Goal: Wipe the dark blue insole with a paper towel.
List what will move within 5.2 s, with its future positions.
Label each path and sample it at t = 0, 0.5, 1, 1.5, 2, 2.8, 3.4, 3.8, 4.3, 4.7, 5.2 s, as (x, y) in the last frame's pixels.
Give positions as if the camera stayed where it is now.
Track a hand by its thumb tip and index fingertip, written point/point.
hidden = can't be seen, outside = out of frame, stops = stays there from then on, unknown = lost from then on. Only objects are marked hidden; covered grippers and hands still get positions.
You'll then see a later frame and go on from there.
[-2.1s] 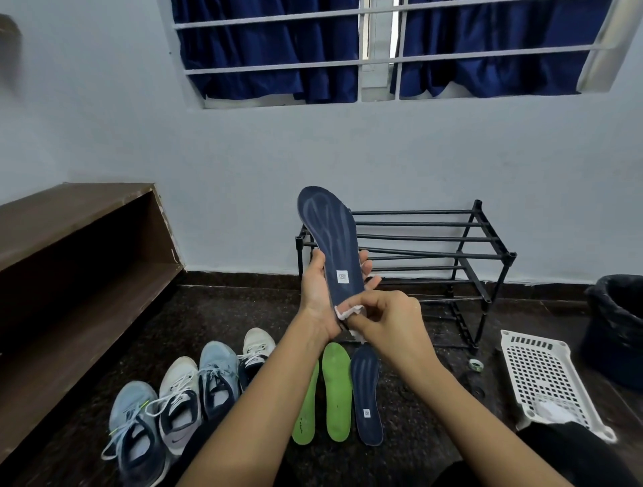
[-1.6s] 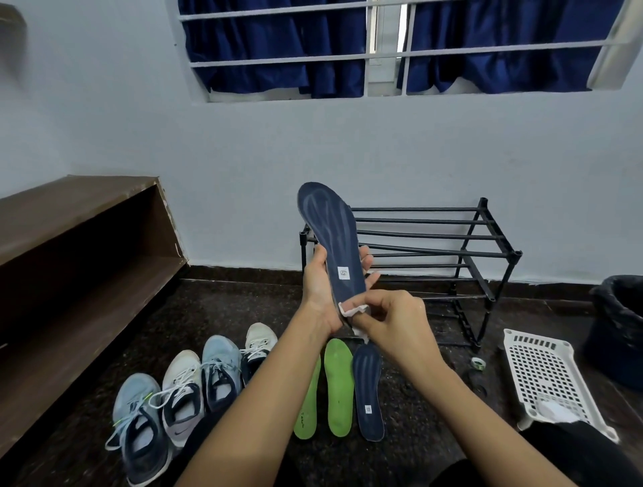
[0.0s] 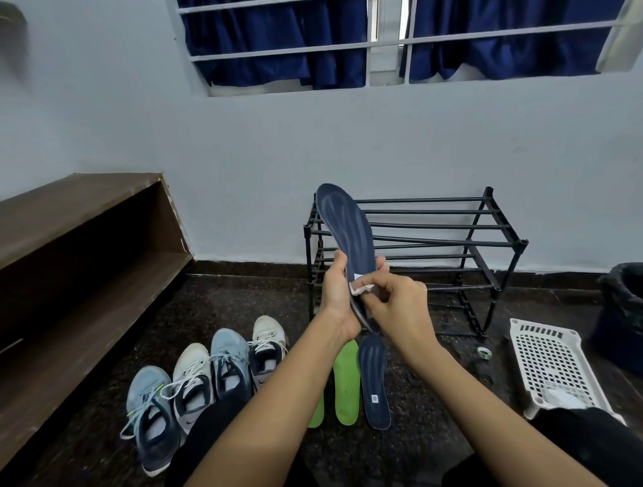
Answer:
dark blue insole: (357, 255) (351, 251) (331, 243) (335, 242) (353, 251) (345, 245) (343, 246) (356, 249) (353, 247) (345, 244) (357, 251)
crumpled white paper towel: (361, 289) (359, 292) (355, 302) (351, 296) (363, 281) (366, 295) (366, 297) (362, 280) (359, 289) (360, 300) (361, 288)
left hand: (344, 249)/(385, 264) (334, 242)/(378, 254) (315, 231)/(356, 235) (320, 232)/(363, 238) (336, 240)/(382, 252) (331, 235)/(368, 239) (321, 229)/(367, 235) (337, 236)/(390, 253) (333, 233)/(384, 246) (327, 232)/(373, 242) (339, 238)/(389, 253)
right hand: (364, 292)/(352, 286) (359, 294)/(348, 290) (354, 302)/(342, 300) (349, 298)/(338, 294) (376, 285)/(363, 288) (367, 297)/(355, 293) (366, 298)/(352, 294) (366, 284)/(354, 276) (360, 291)/(349, 285) (355, 302)/(347, 298) (363, 291)/(350, 284)

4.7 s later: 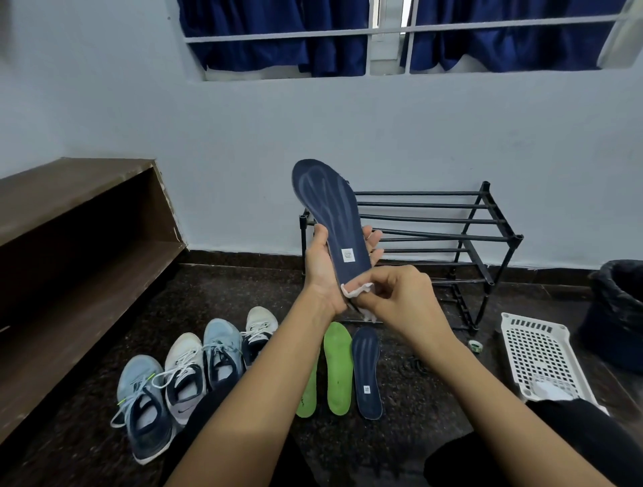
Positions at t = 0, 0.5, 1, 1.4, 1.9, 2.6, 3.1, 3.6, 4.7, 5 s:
dark blue insole: (342, 234) (354, 241) (358, 242) (338, 233) (346, 236) (349, 237) (346, 234) (351, 239) (367, 243) (350, 241)
crumpled white paper towel: (357, 290) (358, 279) (361, 273) (359, 293) (362, 291) (363, 285) (360, 287) (360, 291) (362, 272) (350, 288)
left hand: (324, 222)/(371, 232) (336, 228)/(386, 244) (341, 229)/(392, 251) (321, 220)/(366, 227) (329, 226)/(373, 233) (329, 227)/(378, 237) (324, 229)/(372, 236) (330, 234)/(374, 240) (345, 232)/(398, 250) (329, 225)/(376, 237)
right hand: (351, 292)/(343, 288) (359, 281)/(347, 274) (364, 276)/(351, 270) (363, 295)/(349, 290) (369, 291)/(356, 286) (371, 288)/(363, 287) (365, 288)/(357, 287) (367, 294)/(353, 289) (371, 277)/(364, 270) (358, 294)/(352, 289)

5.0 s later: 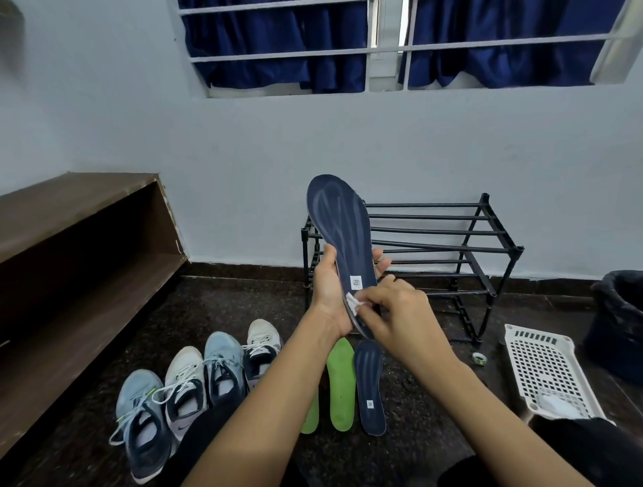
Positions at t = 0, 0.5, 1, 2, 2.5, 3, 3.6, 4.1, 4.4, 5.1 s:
dark blue insole: (352, 255) (351, 254) (367, 260) (356, 255) (349, 253) (367, 258) (368, 255) (351, 252) (359, 250) (362, 251)
crumpled white paper towel: (353, 302) (350, 296) (358, 281) (352, 291) (347, 299) (357, 283) (358, 271) (351, 283) (356, 284) (359, 268)
left hand: (331, 239)/(378, 250) (332, 242)/(379, 255) (349, 251)/(396, 269) (335, 246)/(385, 261) (329, 242)/(376, 254) (346, 251)/(393, 270) (350, 251)/(396, 272) (330, 244)/(382, 261) (335, 244)/(386, 264) (339, 245)/(388, 260)
right hand: (360, 308)/(355, 303) (353, 299)/(349, 291) (367, 284)/(361, 276) (360, 295)/(353, 287) (350, 302)/(345, 300) (362, 289)/(358, 280) (371, 272)/(365, 269) (363, 278)/(365, 283) (365, 284)/(370, 289) (367, 272)/(374, 277)

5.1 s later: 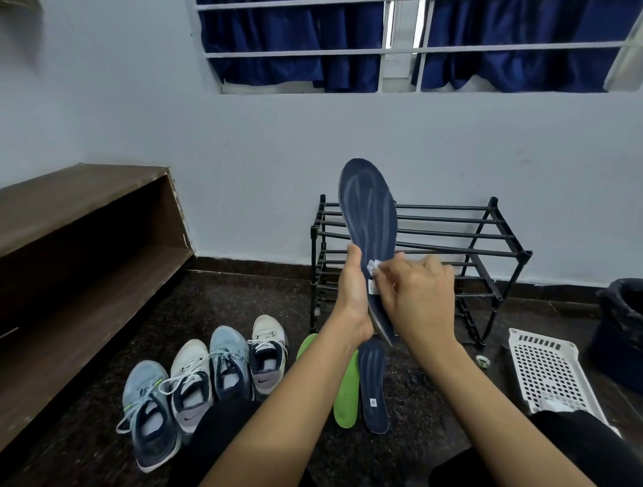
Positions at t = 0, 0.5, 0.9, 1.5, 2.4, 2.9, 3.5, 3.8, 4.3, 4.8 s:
dark blue insole: (377, 249) (369, 260) (374, 249) (378, 250) (375, 259) (379, 261) (380, 261) (397, 259) (381, 266) (380, 266)
crumpled white paper towel: (374, 266) (371, 293) (374, 286) (377, 277) (369, 292) (369, 292) (370, 286) (382, 271) (370, 290) (369, 292)
left hand: (354, 242)/(403, 259) (348, 247)/(397, 265) (350, 244)/(400, 259) (354, 245)/(404, 260) (351, 251)/(402, 263) (355, 254)/(405, 268) (356, 254)/(406, 268) (375, 260)/(418, 280) (357, 258)/(407, 275) (355, 258)/(405, 273)
right hand: (382, 270)/(388, 275) (379, 306)/(377, 296) (383, 286)/(381, 285) (382, 275)/(382, 276) (375, 294)/(373, 290) (379, 293)/(372, 293) (376, 289)/(370, 285) (390, 272)/(387, 275) (378, 293)/(375, 293) (374, 301)/(370, 295)

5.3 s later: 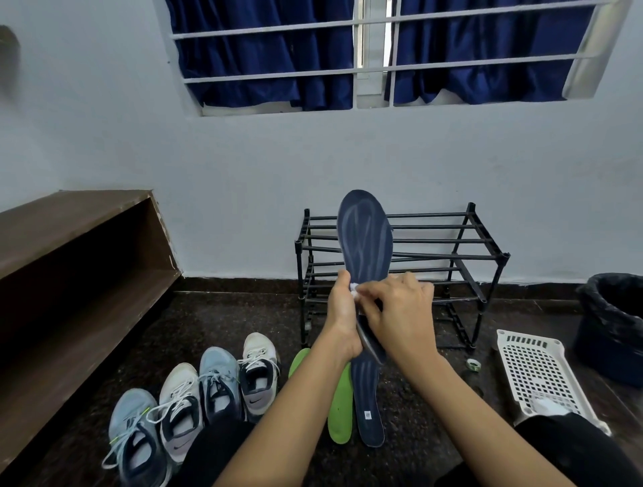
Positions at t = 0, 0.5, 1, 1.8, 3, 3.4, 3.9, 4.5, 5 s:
dark blue insole: (369, 271) (374, 272) (371, 276) (380, 274) (380, 282) (369, 281) (365, 281) (354, 278) (369, 285)
crumpled white paper towel: (355, 289) (363, 283) (357, 290) (364, 288) (370, 280) (358, 296) (356, 305) (354, 308) (367, 293)
left hand: (343, 268)/(388, 283) (356, 274)/(396, 291) (350, 274)/(390, 290) (361, 276)/(399, 292) (367, 280)/(400, 295) (350, 274)/(391, 293) (342, 271)/(387, 288) (330, 259)/(380, 273) (344, 265)/(392, 284)
right hand: (361, 292)/(359, 292) (366, 282)/(369, 282) (364, 290)/(365, 293) (369, 291)/(367, 290) (377, 285)/(375, 280) (366, 300)/(364, 306) (366, 310)/(362, 316) (360, 314)/(361, 313) (374, 295)/(376, 304)

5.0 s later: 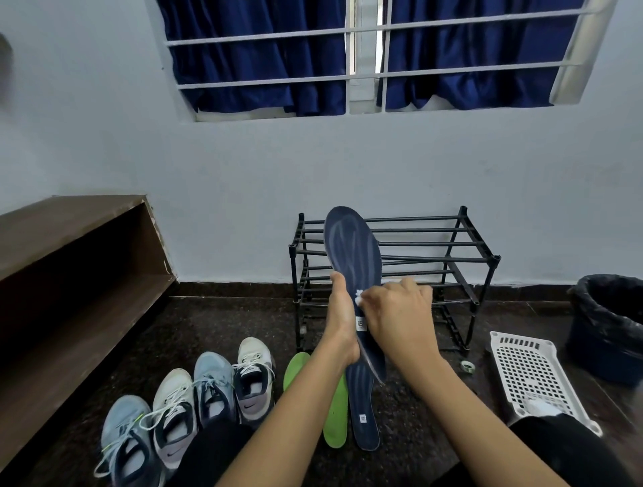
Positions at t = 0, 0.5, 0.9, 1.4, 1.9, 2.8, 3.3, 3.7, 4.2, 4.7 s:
dark blue insole: (361, 288) (361, 288) (362, 287) (363, 291) (357, 288) (365, 290) (373, 295) (366, 288) (371, 292) (364, 293)
crumpled white paper towel: (359, 296) (366, 288) (370, 290) (371, 287) (357, 303) (373, 293) (385, 283) (365, 299) (360, 305) hidden
left hand: (336, 268)/(383, 287) (342, 274)/(387, 291) (340, 274)/(379, 289) (342, 275)/(386, 294) (335, 272)/(380, 295) (344, 275)/(389, 292) (352, 277)/(395, 292) (347, 274)/(389, 294) (348, 277)/(390, 299) (343, 278)/(382, 299)
right hand: (366, 298)/(368, 307) (372, 294)/(378, 301) (375, 296)/(383, 309) (377, 290)/(383, 299) (363, 300)/(366, 306) (377, 295)/(380, 297) (389, 278)/(392, 282) (364, 290)/(366, 287) (364, 302)/(361, 300) (361, 306)/(353, 311)

